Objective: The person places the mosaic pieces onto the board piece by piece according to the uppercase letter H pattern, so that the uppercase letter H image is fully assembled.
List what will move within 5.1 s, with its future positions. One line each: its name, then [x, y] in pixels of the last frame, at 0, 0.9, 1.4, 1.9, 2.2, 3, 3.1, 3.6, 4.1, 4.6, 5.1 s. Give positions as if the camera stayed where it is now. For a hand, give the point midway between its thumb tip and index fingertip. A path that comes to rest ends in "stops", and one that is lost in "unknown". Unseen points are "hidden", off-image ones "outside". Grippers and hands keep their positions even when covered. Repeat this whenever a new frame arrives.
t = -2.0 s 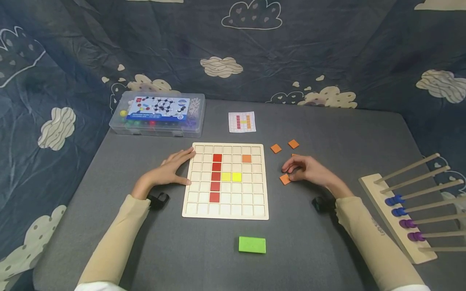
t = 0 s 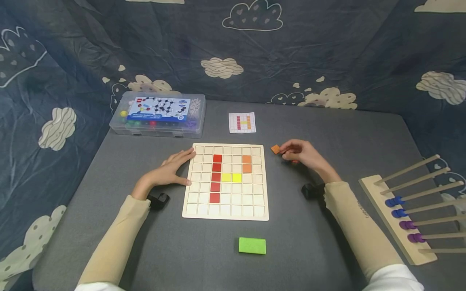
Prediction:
orange square mosaic tile: [295, 161] [296, 159] [296, 159] [271, 165] [251, 175] [247, 178] stops
orange square mosaic tile: [294, 145] [294, 145] [294, 145] [294, 145] [294, 145] [294, 145] [294, 145] [294, 145] [294, 145] [294, 148] [262, 170]
right hand: [287, 153] [303, 156] [302, 158] [278, 161] [258, 171] [271, 156] [278, 151] [303, 140] [301, 143] [300, 145] [270, 166]

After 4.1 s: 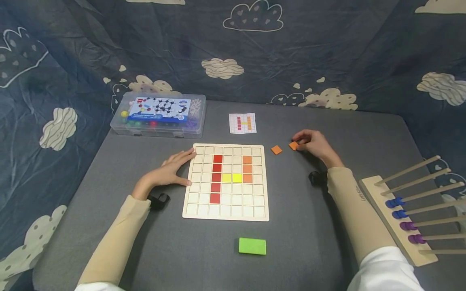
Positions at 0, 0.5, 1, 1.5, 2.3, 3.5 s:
orange square mosaic tile: [294, 145] [294, 149] [263, 170] [248, 189] stops
right hand: [301, 143] [300, 146] [270, 166] [256, 184] [272, 155] [284, 149]

